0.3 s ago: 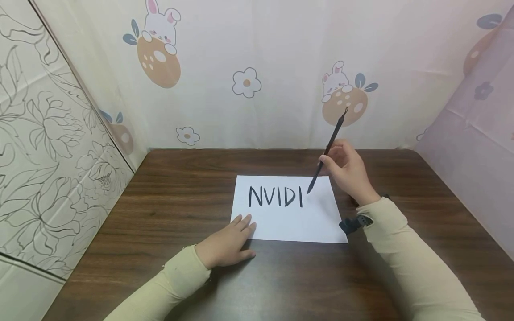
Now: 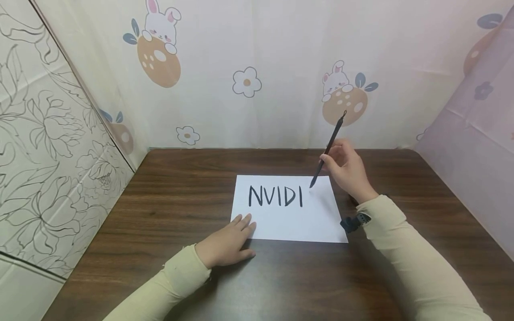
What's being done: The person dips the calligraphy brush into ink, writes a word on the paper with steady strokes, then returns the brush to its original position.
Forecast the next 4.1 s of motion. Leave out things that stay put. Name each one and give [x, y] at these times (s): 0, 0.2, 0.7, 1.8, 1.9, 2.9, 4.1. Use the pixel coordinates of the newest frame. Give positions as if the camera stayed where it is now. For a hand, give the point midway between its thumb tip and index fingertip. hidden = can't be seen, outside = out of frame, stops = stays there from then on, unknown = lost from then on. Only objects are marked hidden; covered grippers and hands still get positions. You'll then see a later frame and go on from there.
dark calligraphy brush: [328, 149] [328, 150] [325, 153] [323, 160] [323, 162] [321, 168] [331, 153]
right hand: [333, 152] [333, 153] [331, 156] [329, 163] [328, 165] [326, 172] [335, 156]

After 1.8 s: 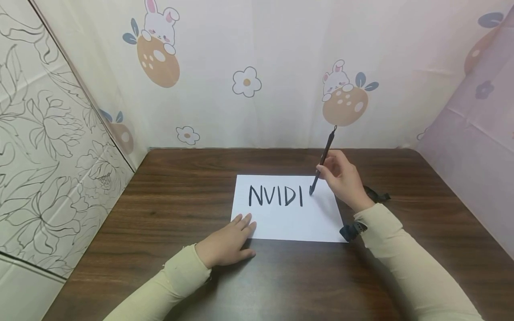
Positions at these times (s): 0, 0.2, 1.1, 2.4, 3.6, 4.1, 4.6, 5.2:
dark calligraphy brush: [324, 160] [323, 161] [322, 168] [331, 153] [334, 160] [337, 164] [340, 168] [347, 158]
right hand: [329, 163] [328, 165] [327, 172] [336, 156] [338, 165] [342, 169] [344, 174] [350, 163]

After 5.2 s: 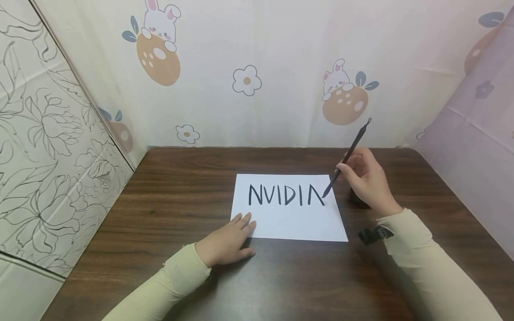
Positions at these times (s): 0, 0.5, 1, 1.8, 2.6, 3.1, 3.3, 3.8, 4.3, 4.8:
dark calligraphy brush: [347, 157] [342, 153] [341, 155] [341, 156] [344, 157] [344, 157] [343, 156] [348, 150] [370, 131] [403, 127]
right hand: [350, 162] [344, 158] [344, 160] [345, 161] [347, 161] [347, 161] [346, 161] [351, 154] [372, 136] [409, 125]

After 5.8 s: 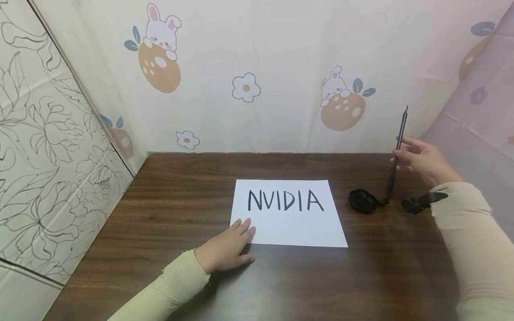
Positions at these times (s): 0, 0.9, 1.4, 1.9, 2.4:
dark calligraphy brush: [398, 152] [385, 176] [381, 183] [380, 186] [378, 189]
right hand: [407, 144] [396, 165] [395, 171] [394, 174] [391, 179]

